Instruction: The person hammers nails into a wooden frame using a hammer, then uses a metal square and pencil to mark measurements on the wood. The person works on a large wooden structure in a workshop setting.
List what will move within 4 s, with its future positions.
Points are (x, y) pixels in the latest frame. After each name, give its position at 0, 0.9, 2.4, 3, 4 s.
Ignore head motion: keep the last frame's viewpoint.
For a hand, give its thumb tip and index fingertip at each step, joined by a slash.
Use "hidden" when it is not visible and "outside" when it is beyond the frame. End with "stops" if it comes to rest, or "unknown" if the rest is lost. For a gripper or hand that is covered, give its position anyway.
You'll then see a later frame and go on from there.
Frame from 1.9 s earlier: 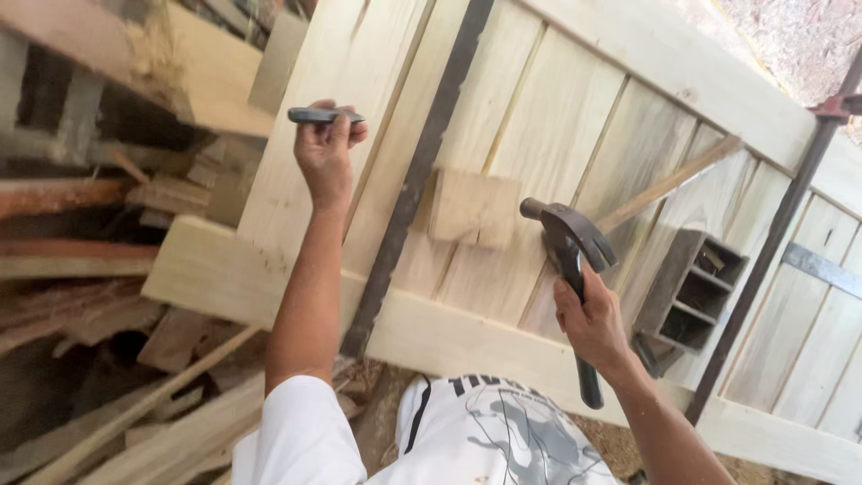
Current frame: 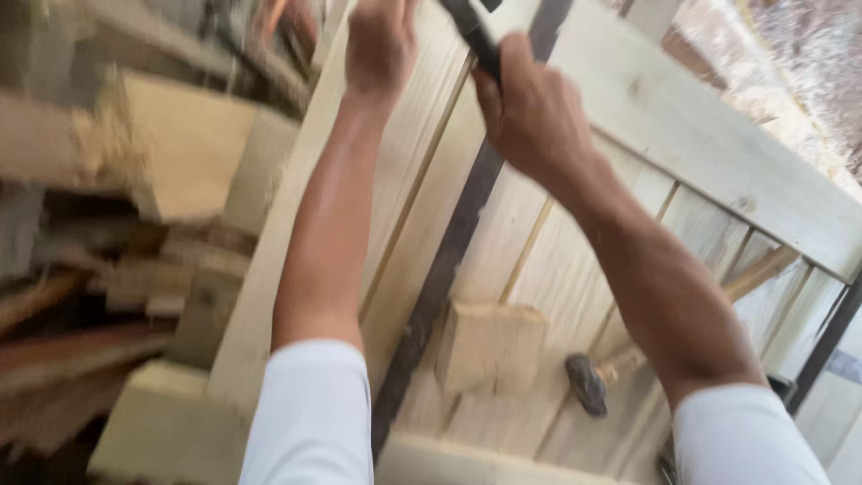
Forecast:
black claw hammer: (474, 34) (662, 160) (640, 180) (627, 220) (524, 71)
right hand: (474, 73)/(494, 57) (627, 194)/(632, 198) (601, 214)/(602, 211) (598, 244)/(598, 247) (514, 120)/(530, 104)

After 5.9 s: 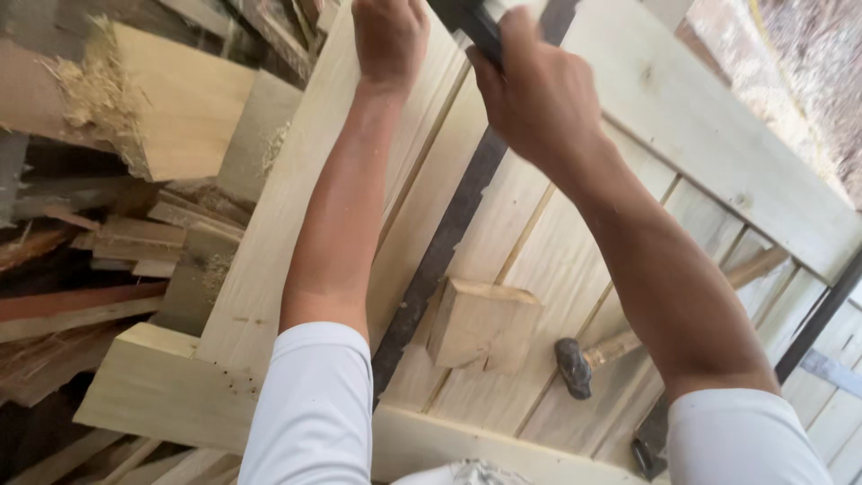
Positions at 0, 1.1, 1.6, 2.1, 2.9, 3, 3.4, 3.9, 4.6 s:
black claw hammer: (474, 24) (606, 92) (551, 58) (647, 295) outside outside outside outside (706, 454)
dark metal nail punch: hidden outside outside (448, 154) (474, 387) (490, 431) outside (702, 450) hidden
left hand: outside outside outside outside (480, 394)/(482, 388) (492, 446)/(496, 436) outside (692, 448)/(704, 444) outside
right hand: (483, 60)/(495, 46) (580, 129)/(585, 132) (532, 100)/(550, 63) (623, 300)/(619, 304) outside outside outside outside (708, 479)/(724, 476)

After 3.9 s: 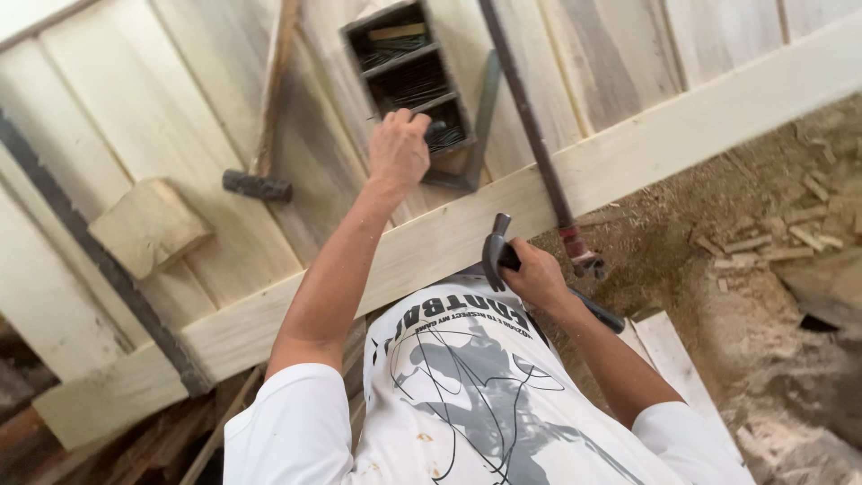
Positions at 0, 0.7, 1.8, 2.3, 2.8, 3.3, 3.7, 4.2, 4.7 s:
black claw hammer: (519, 264) (452, 127) (448, 107) (443, 92) (411, 107) (380, 101) (407, 103) (451, 184) (470, 297)
wooden nail box with compartments: (408, 81) (408, 81) (408, 81) (408, 86) (380, 111) (355, 113) (376, 114) (410, 171) (440, 270)
left hand: (418, 138)/(426, 123) (356, 270)/(360, 260) (267, 268)/(270, 261) (289, 274)/(281, 274) (295, 282)/(285, 278) (284, 283)/(281, 280) (290, 284)/(286, 281) (287, 277)/(283, 270) (279, 145)/(236, 122)
right hand: (499, 268)/(511, 254) (443, 149)/(456, 131) (440, 148)/(434, 167) (453, 126)/(435, 150) (418, 152)/(402, 161) (397, 154)/(383, 159) (410, 151)/(398, 152) (454, 226)/(450, 224) (470, 322)/(466, 324)

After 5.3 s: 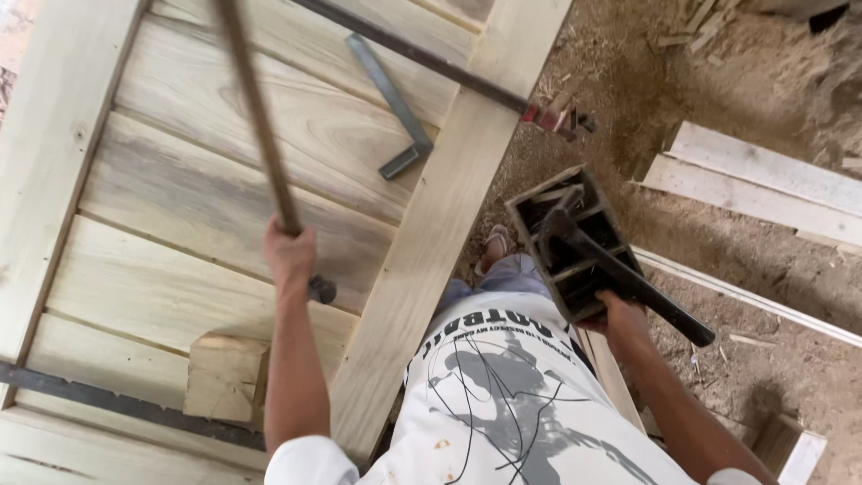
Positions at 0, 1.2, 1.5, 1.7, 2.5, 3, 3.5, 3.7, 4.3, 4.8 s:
black claw hammer: (606, 264) (679, 303) (706, 294) (719, 306) (764, 248) outside outside outside outside outside
wooden nail box with compartments: (575, 245) (663, 275) (697, 268) (714, 282) (760, 229) (853, 73) outside outside outside outside
small sledgehammer with wooden handle: (267, 151) (369, 95) (491, 101) (621, 48) outside outside outside outside outside outside
small metal try square: (397, 110) (361, 115) (492, 79) (613, 17) outside outside outside outside outside outside
left hand: (308, 225)/(296, 219) (381, 179)/(364, 178) (491, 142)/(470, 138) (598, 93)/(574, 81) outside outside outside outside outside outside
right hand: (600, 291)/(591, 292) (656, 314)/(646, 312) (683, 303)/(673, 301) (695, 313)/(687, 312) (747, 245)/(740, 249) (853, 102)/(836, 112) outside outside outside outside

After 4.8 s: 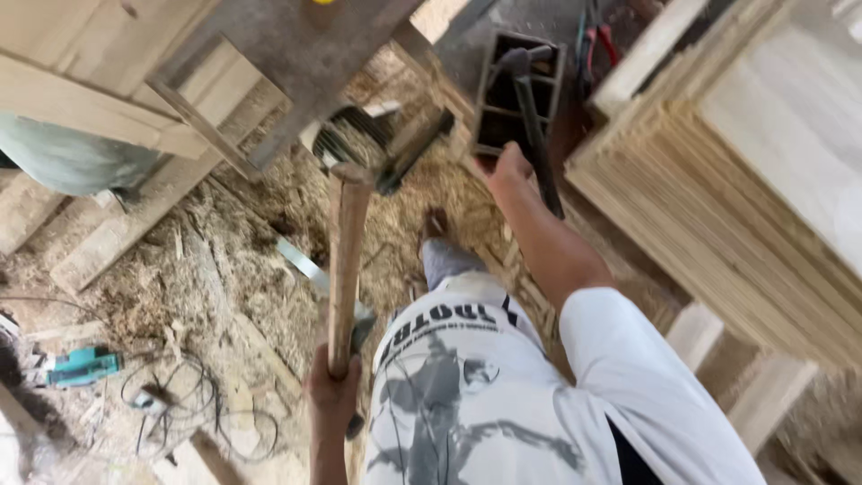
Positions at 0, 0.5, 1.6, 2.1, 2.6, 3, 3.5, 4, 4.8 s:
black claw hammer: (529, 119) (554, 81) stops
wooden nail box with compartments: (519, 97) (540, 59) stops
small sledgehammer with wooden handle: (342, 303) (377, 173) (427, 137) (364, 15) (380, 3) stops
small metal try square: (321, 279) (338, 202) (242, 290) (299, 343) (334, 168) (492, 160) (525, 414) outside outside
left hand: (355, 371)/(343, 358) (370, 270)/(362, 267) (252, 301)/(264, 317) (310, 337)/(311, 362) (334, 224)/(325, 211) (454, 229)/(455, 212) (477, 420)/(484, 408) outside outside
right hand: (508, 151)/(503, 158) (355, 210)/(352, 208) (431, 159)/(432, 163) (341, 92)/(342, 75) (485, 239)/(483, 242) (460, 368)/(454, 367) (487, 480)/(487, 462) outside outside

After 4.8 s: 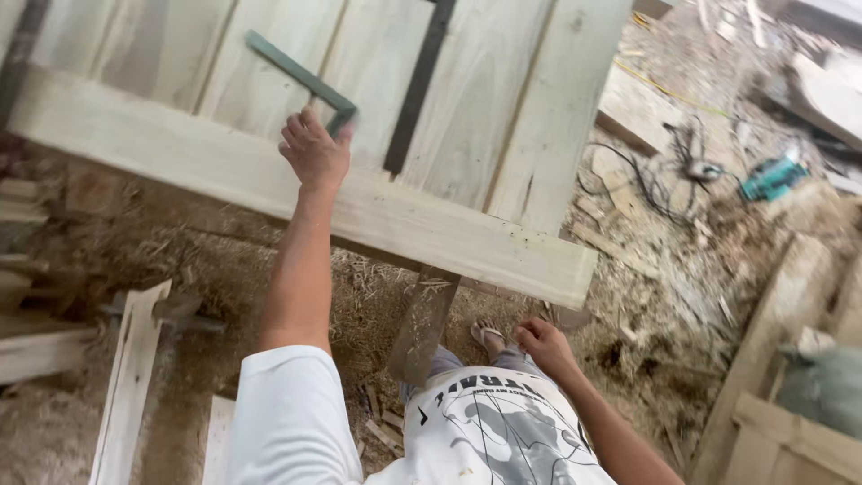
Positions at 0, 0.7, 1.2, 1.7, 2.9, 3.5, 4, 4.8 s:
large steel framing square: (424, 67) (441, 4) (544, 111) (448, 340) outside hidden hidden hidden
left hand: (355, 127)/(323, 114) (424, 121)/(394, 111) (505, 262)/(473, 241) (479, 439)/(466, 454) outside outside outside outside
right hand: (521, 331)/(520, 333) (528, 328)/(525, 328) (622, 146)/(580, 153) (451, 446)/(455, 422) outside (517, 408)/(515, 401) (507, 408)/(507, 399) (243, 221)/(259, 188)

